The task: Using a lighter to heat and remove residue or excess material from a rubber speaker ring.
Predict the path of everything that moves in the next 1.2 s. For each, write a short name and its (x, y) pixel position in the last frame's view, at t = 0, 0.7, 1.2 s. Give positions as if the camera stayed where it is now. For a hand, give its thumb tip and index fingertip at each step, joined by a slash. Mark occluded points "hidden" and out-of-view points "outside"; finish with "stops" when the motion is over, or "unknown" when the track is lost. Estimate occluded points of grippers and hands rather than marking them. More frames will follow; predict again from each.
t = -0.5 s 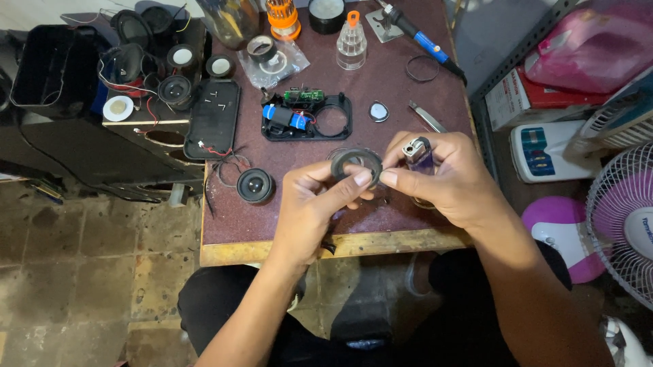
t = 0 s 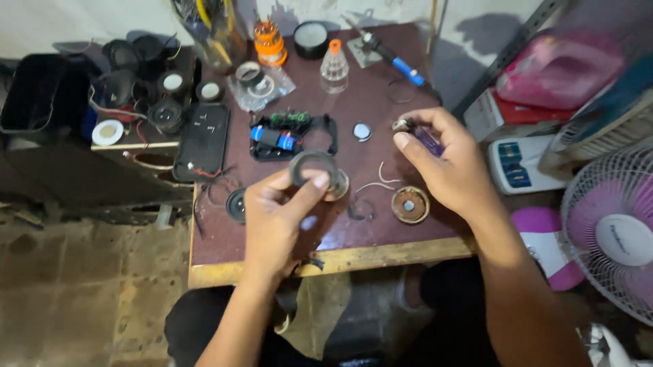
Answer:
black rubber speaker ring: (313, 170) (305, 161) (340, 181)
purple lighter: (421, 136) (404, 147) hidden
left hand: (330, 177)/(332, 176) (314, 170)/(314, 170) (345, 187)/(338, 204)
right hand: (401, 136)/(403, 121) (384, 148)/(379, 133) (357, 165)/(353, 170)

